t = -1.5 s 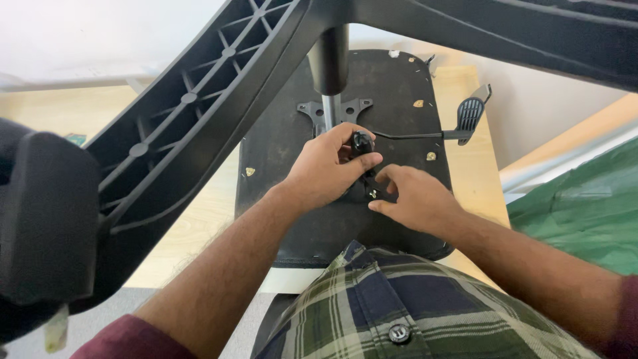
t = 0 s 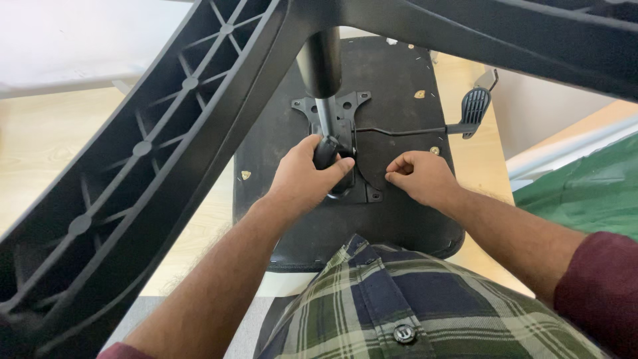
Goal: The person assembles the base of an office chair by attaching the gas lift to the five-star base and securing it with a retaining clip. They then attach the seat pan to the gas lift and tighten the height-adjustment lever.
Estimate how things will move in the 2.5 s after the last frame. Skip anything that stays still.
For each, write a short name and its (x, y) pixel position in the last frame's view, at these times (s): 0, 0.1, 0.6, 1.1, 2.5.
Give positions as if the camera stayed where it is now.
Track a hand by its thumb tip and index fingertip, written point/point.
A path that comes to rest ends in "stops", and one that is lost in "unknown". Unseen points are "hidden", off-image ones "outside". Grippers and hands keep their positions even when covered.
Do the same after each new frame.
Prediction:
black-handled screwdriver: (326, 155) (325, 155) (322, 158) (289, 164) (307, 107)
left hand: (350, 163)/(332, 165) (350, 163)/(333, 166) (346, 164)/(330, 168) (319, 160)/(302, 172) (339, 108)/(324, 137)
right hand: (390, 178)/(393, 172) (389, 176)/(392, 169) (396, 173)/(396, 163) (430, 191)/(427, 189) (375, 212)/(388, 182)

